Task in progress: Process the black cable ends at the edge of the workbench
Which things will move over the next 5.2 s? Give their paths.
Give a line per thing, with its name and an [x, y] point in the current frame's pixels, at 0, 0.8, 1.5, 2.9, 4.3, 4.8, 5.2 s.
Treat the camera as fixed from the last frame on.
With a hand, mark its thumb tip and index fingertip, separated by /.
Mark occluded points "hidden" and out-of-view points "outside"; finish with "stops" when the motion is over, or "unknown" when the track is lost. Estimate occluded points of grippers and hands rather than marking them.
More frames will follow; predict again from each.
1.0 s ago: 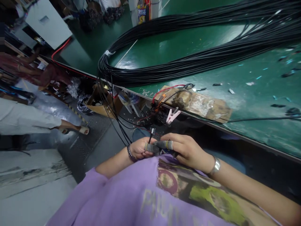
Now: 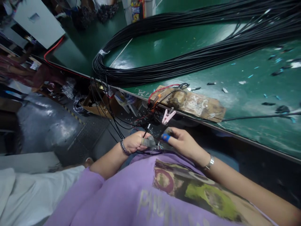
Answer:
black cable with stripped ends: [147, 134] [150, 120] [149, 123] [147, 119] [156, 130] [151, 127] [146, 124]
small black thread snips: hidden [174, 125] [177, 136] [174, 126] hidden hidden hidden
left hand: [156, 145]/[149, 145] [158, 128]/[153, 126] [159, 134]/[152, 133] [158, 129]/[151, 130] [157, 140]/[154, 134] unknown
right hand: [160, 136]/[167, 140] [169, 111]/[169, 121] [174, 121]/[164, 133] [173, 111]/[165, 122] [163, 136]/[163, 134] [173, 124]/[173, 125] [166, 131]/[165, 127]

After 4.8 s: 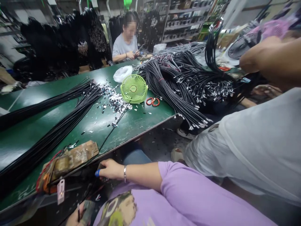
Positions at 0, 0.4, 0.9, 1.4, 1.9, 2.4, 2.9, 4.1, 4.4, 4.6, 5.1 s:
black cable with stripped ends: [74, 212] [65, 218] [86, 210] [82, 206] [87, 221] [84, 224] [86, 225] [87, 215] [82, 221] [82, 222] [86, 222]
right hand: [95, 177]/[97, 179] [92, 195]/[91, 189] [88, 210]/[87, 202] [89, 193]/[86, 193] [83, 213]/[89, 210] outside/[91, 216] outside/[92, 217] outside/[93, 225] outside outside outside/[91, 216]

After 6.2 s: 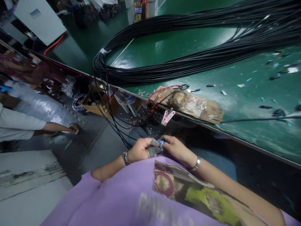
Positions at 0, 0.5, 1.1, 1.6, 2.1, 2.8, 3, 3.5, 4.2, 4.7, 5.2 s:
black cable with stripped ends: [159, 145] [156, 141] [150, 137] [155, 140] [155, 140] [156, 143] [155, 142] [157, 143] [156, 144] [155, 141] [155, 142]
left hand: [163, 149]/[156, 149] [158, 142]/[152, 145] [152, 134]/[147, 136] [153, 143]/[154, 143] [154, 144]/[154, 143] [160, 144]/[154, 146] [161, 144]/[153, 146] [162, 145]/[154, 146] [158, 150]/[155, 145] [160, 147]/[155, 142] [159, 140]/[153, 143]
right hand: [155, 141]/[161, 146] [156, 140]/[155, 138] [158, 142]/[165, 148] [157, 140]/[158, 140] [157, 139]/[160, 141] [157, 142]/[160, 139] [158, 142]/[158, 136] [157, 142]/[161, 141] [155, 146]/[157, 143] [157, 142]/[160, 141] [156, 142]/[158, 139]

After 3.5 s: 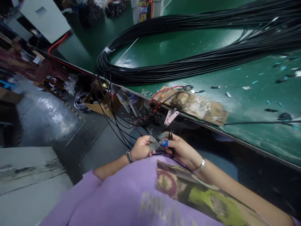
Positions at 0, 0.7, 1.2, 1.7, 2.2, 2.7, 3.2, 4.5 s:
black cable with stripped ends: [159, 143] [157, 144] [156, 141] [156, 141] [160, 147] [158, 150] [157, 147] [161, 126]
small black thread snips: [171, 139] [169, 139] [171, 138] [169, 137] [170, 141] hidden hidden [174, 126]
left hand: [163, 145]/[155, 146] [159, 150]/[156, 145] [161, 147]/[156, 142] [160, 140]/[154, 143] [161, 147]/[158, 150] [161, 156]/[155, 156] [156, 150]/[153, 151] [165, 130]/[161, 129]
right hand: [159, 142]/[163, 141] [157, 146]/[159, 143] [159, 142]/[161, 141] [158, 142]/[159, 138] [163, 145]/[165, 145] [158, 151]/[163, 151] [158, 148]/[163, 150] [173, 112]/[168, 122]

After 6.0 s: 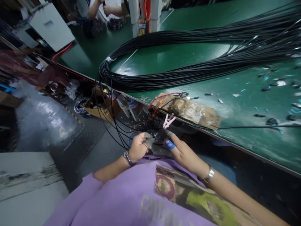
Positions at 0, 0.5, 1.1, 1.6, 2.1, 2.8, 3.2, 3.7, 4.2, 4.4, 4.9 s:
black cable with stripped ends: [154, 139] [156, 141] [156, 141] [156, 143] [157, 145] stops
left hand: [155, 138]/[152, 141] [153, 144]/[153, 145] [154, 144]/[153, 145] [153, 144]/[149, 143] [160, 149]/[153, 150] [160, 147]/[155, 149] [160, 149]/[154, 148] [162, 152]/[153, 149] [159, 146]/[151, 147] [161, 148]/[153, 149] [157, 150]/[152, 151]
right hand: [164, 141]/[162, 143] [160, 145]/[161, 151] [158, 146]/[160, 152] [159, 146]/[157, 148] [165, 146]/[163, 149] [165, 144]/[165, 146] [167, 144]/[166, 147] [163, 149]/[165, 150] [162, 144]/[165, 140] [161, 145]/[163, 139] [166, 144]/[163, 141]

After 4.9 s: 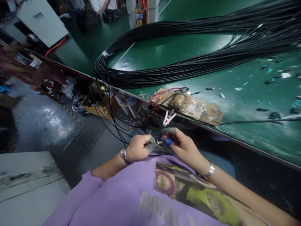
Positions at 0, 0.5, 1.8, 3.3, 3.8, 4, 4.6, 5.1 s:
left hand: [157, 147]/[152, 148] [157, 143]/[152, 145] [159, 142]/[152, 145] [154, 142]/[154, 141] [159, 143]/[152, 148] [159, 143]/[152, 147] [161, 146]/[158, 149] [161, 145]/[156, 147]
right hand: [166, 141]/[163, 138] [172, 150]/[161, 149] [173, 148]/[161, 145] [169, 142]/[167, 143] [163, 138]/[166, 142] [162, 142]/[163, 141] [164, 142]/[164, 143] [167, 143]/[164, 139]

